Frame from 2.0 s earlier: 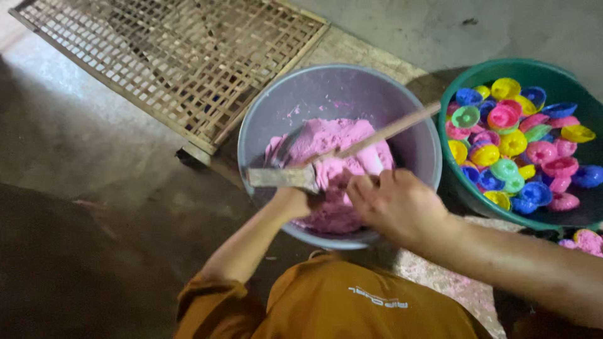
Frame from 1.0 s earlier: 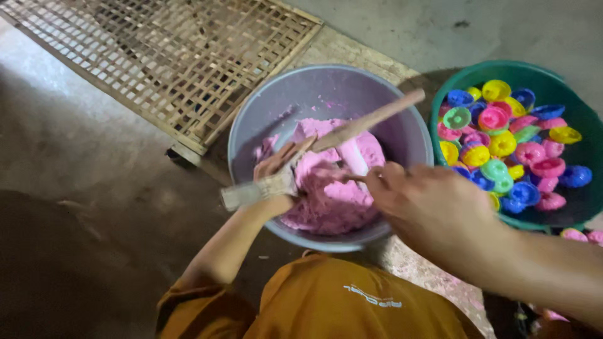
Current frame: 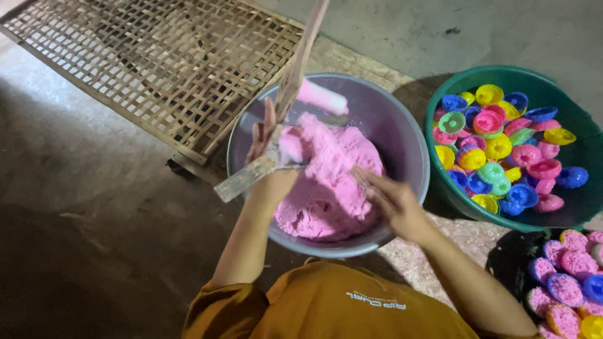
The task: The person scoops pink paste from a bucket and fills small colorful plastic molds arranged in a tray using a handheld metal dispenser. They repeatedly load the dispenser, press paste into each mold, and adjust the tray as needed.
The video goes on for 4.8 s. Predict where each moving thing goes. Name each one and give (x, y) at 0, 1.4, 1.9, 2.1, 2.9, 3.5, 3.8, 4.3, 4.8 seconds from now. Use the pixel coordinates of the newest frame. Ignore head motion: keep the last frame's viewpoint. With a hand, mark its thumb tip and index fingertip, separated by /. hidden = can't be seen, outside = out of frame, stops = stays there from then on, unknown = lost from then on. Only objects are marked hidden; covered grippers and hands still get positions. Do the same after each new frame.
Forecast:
wooden hand press with brass cylinder: (285, 146) outside outside outside outside outside outside outside outside
flat dough spatula: (344, 165) (343, 204) stops
left hand: (310, 155)/(277, 107) outside outside outside (580, 326)/(585, 318) outside outside outside outside
right hand: (361, 196)/(352, 173) outside outside outside outside outside outside outside outside

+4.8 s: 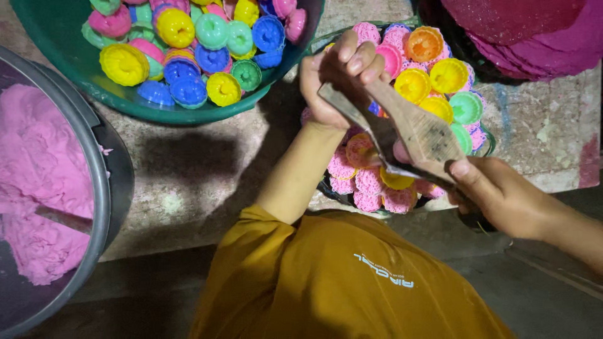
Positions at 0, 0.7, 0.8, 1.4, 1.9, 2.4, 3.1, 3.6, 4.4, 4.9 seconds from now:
wooden hand press with brass cylinder: (416, 144) (413, 135) (415, 138) (434, 121) (477, 129) (454, 129) (447, 125) (451, 123) (492, 109) (513, 181)
left hand: (320, 54)/(341, 61) (322, 34)/(341, 45) (323, 36)/(343, 47) (364, 109)/(370, 85) (385, 123)/(382, 73) (371, 30)/(388, 53) (377, 34)/(384, 55) (382, 31)/(386, 51) (406, 121)/(405, 86) (381, 149)/(404, 137)
right hand: (452, 165)/(450, 193) (451, 157)/(448, 187) (452, 157)/(451, 189) (472, 155)/(456, 165) (522, 166)/(458, 152) (493, 144)/(488, 185) (482, 143)/(478, 166) (482, 141)/(477, 154) (528, 147)/(497, 161) (526, 225)/(485, 195)

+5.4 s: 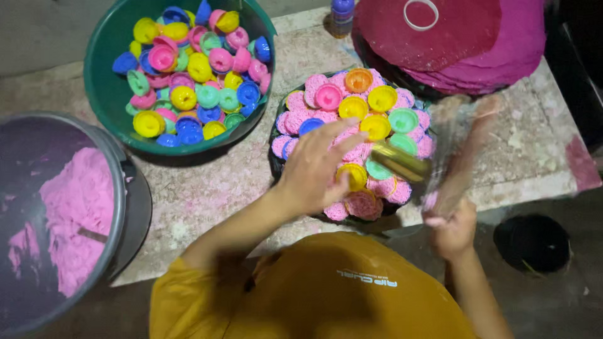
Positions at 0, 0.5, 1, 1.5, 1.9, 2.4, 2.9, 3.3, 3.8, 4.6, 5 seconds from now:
wooden hand press with brass cylinder: (441, 169) (330, 300) (91, 333) outside outside (47, 240) (27, 253) (37, 256) (11, 270) outside outside
flat dough spatula: (92, 234) (92, 234) (92, 234) (92, 234) (106, 198) (24, 238) (13, 249) (8, 252) outside outside (14, 256)
left hand: (341, 175)/(356, 138) (322, 287)/(331, 265) (102, 330)/(120, 317) (20, 303)/(33, 291) (2, 292)/outside (54, 246)/(15, 220) (58, 258)/(45, 244) (45, 246)/(31, 240) (31, 273)/outside outside (5, 274)/outside
right hand: (426, 225)/(431, 200) (377, 309)/(352, 248) (156, 323)/(166, 293) (40, 223)/outside (120, 199)/(115, 187) (34, 252)/(51, 241) (43, 239)/(20, 237) (22, 243)/(9, 243) (11, 267)/outside outside (35, 252)/(6, 248)

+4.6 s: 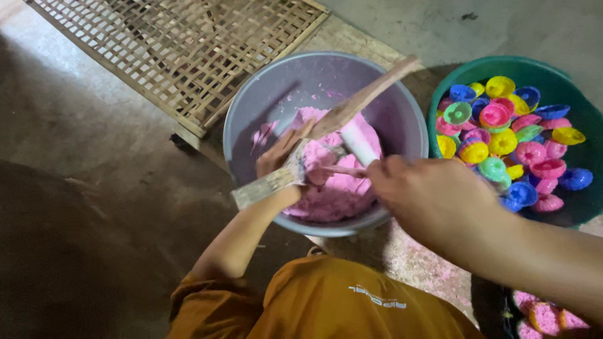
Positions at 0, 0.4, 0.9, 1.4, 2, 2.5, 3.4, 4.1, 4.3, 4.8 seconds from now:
wooden hand press with brass cylinder: (311, 160) (305, 156) (288, 140) (293, 131) (262, 107) (504, 283) outside outside outside outside
flat dough spatula: (344, 170) (337, 172) (334, 169) (318, 185) (350, 176) (343, 178) stops
left hand: (324, 167)/(311, 117) (306, 171)/(299, 125) (305, 145)/(293, 124) (312, 146)/(287, 105) (284, 126)/(283, 125) (461, 298)/(472, 278) outside outside outside outside
right hand: (397, 196)/(383, 175) (393, 201)/(373, 176) (364, 195)/(350, 191) (361, 208)/(344, 183) (365, 201)/(353, 181) outside outside outside outside outside

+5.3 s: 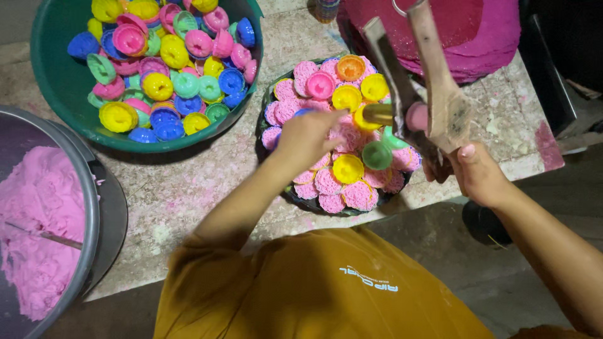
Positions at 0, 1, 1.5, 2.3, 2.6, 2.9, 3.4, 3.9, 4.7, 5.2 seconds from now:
wooden hand press with brass cylinder: (424, 116) (450, 154) (391, 178) (366, 162) (379, 153) (369, 161) (382, 149) (387, 151) (364, 299) outside
left hand: (350, 143)/(352, 103) (339, 168)/(339, 164) (304, 100)/(328, 112) (286, 94)/(298, 108) (302, 90)/(312, 102) (299, 94)/(308, 106) (311, 81)/(318, 93) (335, 116)/(356, 141) (363, 289)/(368, 274) outside
right hand: (468, 147)/(420, 150) (514, 199)/(430, 181) (430, 189)/(419, 217) (390, 180)/(394, 193) (405, 175)/(409, 181) (395, 178)/(398, 188) (407, 171)/(405, 170) (417, 173)/(409, 184) (411, 294)/(419, 258) outside

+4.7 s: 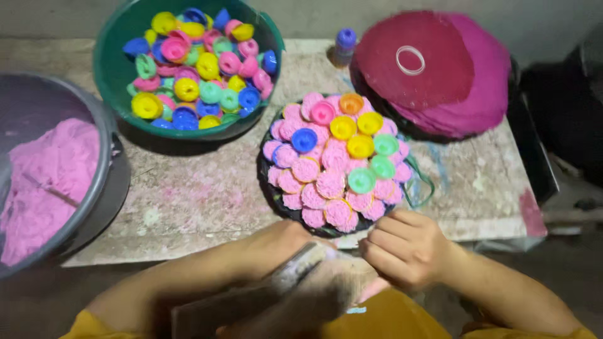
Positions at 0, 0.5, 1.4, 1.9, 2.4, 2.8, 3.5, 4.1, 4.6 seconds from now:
wooden hand press with brass cylinder: (316, 282) (190, 334) outside outside outside outside outside outside outside
flat dough spatula: (58, 194) (58, 194) (30, 191) (31, 179) (35, 211) outside outside outside outside
left hand: (317, 276)/(325, 266) (169, 330)/(173, 318) outside outside outside outside (9, 229)/outside outside outside
right hand: (357, 282)/(368, 247) outside/(250, 309) (44, 207)/(24, 163) (51, 169)/(44, 170) (66, 198)/(38, 209) outside outside outside outside

